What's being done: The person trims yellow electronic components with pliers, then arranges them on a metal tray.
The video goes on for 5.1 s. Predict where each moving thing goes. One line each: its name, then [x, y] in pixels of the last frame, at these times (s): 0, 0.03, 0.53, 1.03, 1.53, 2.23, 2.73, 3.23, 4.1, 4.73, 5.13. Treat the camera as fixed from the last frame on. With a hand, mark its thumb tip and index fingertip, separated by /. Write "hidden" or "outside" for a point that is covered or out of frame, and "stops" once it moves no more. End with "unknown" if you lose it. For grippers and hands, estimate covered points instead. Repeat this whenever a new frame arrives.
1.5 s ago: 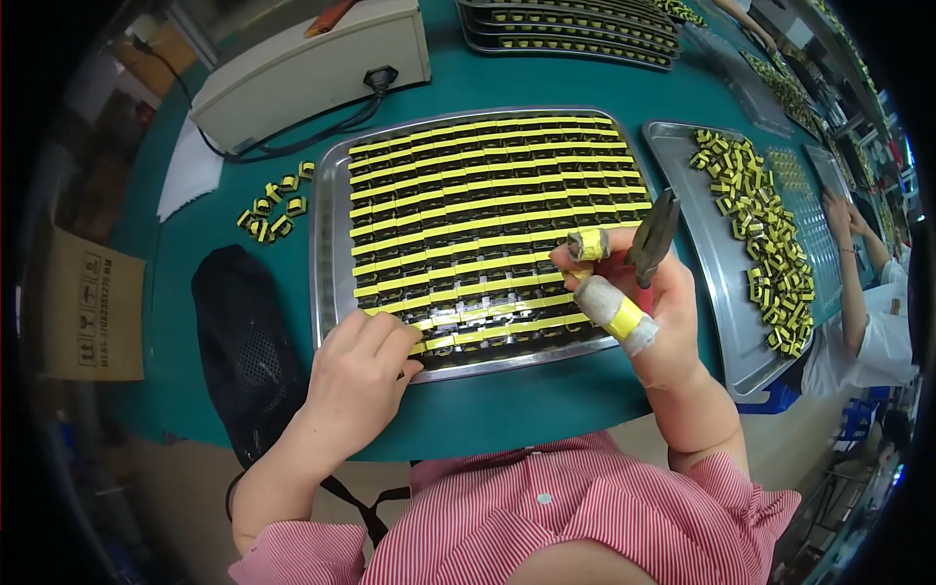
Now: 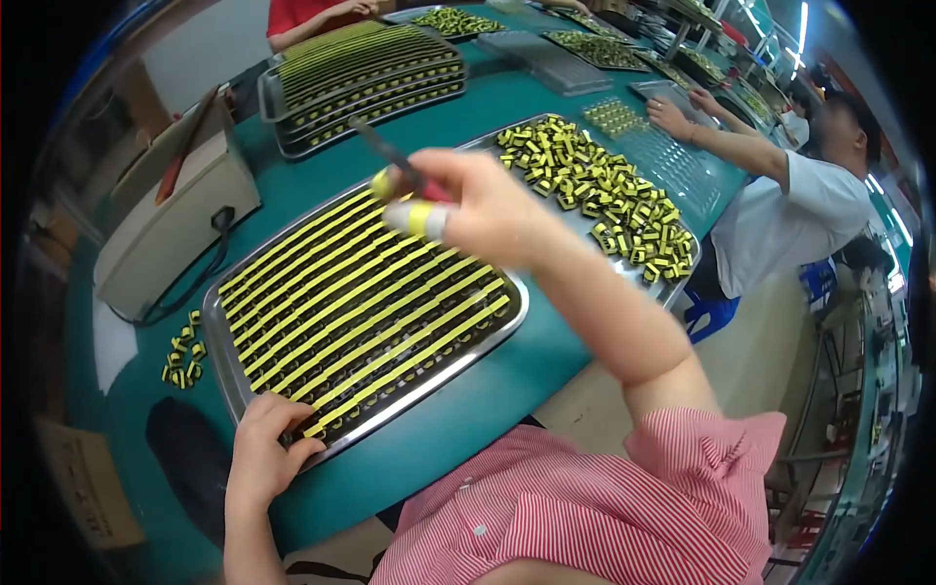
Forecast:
red-handled pliers: [405, 170] [422, 153] [498, 165] [363, 223] [367, 337] [389, 296] [393, 312] [387, 327] [387, 328] [387, 333] [396, 332]
yellow and black electronic component: hidden hidden hidden hidden [348, 377] [332, 372] [321, 348] [321, 348] [322, 352] stops
left hand: [318, 444]/[306, 417] [316, 444]/[303, 415] [361, 397]/[349, 370] [333, 383]/[308, 334] [362, 392]/[330, 372] [335, 388]/[318, 356] [338, 365]/[315, 331] [341, 365]/[315, 336] [338, 363]/[314, 342] [341, 365]/[310, 346] [341, 365]/[310, 350]
right hand: [402, 222]/[403, 199] [414, 196]/[416, 176] [517, 166]/[516, 157] [352, 276]/[349, 224] [362, 394]/[349, 366] [372, 333]/[361, 334] [389, 335]/[401, 286] [399, 343]/[402, 299] [400, 343]/[406, 301] [395, 347]/[407, 312] [403, 342]/[413, 313]

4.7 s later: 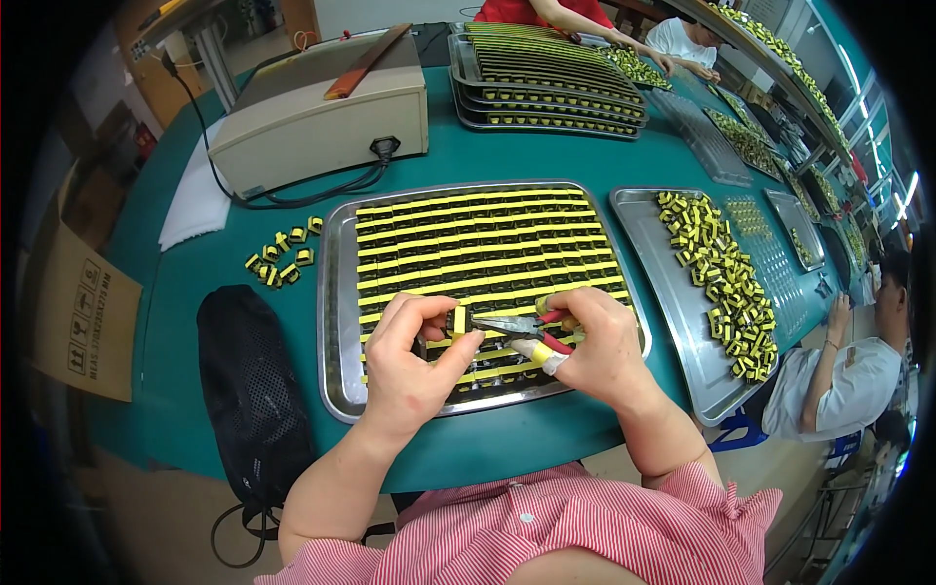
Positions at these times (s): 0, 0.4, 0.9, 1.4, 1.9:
red-handled pliers: [524, 326] [530, 329] [534, 308] [548, 302] [523, 324]
yellow and black electronic component: [459, 320] [464, 323] [462, 314] [490, 331] [459, 316]
small dark flat tool: [420, 347] [429, 353] [419, 342] [440, 351] [416, 346]
left hand: [473, 339]/[452, 310] [472, 339]/[453, 313] [471, 336]/[455, 305] [488, 351]/[489, 313] [471, 339]/[452, 305]
right hand: [525, 342]/[552, 315] [532, 341]/[554, 318] [527, 326]/[554, 297] [518, 341]/[501, 329] [529, 337]/[545, 303]

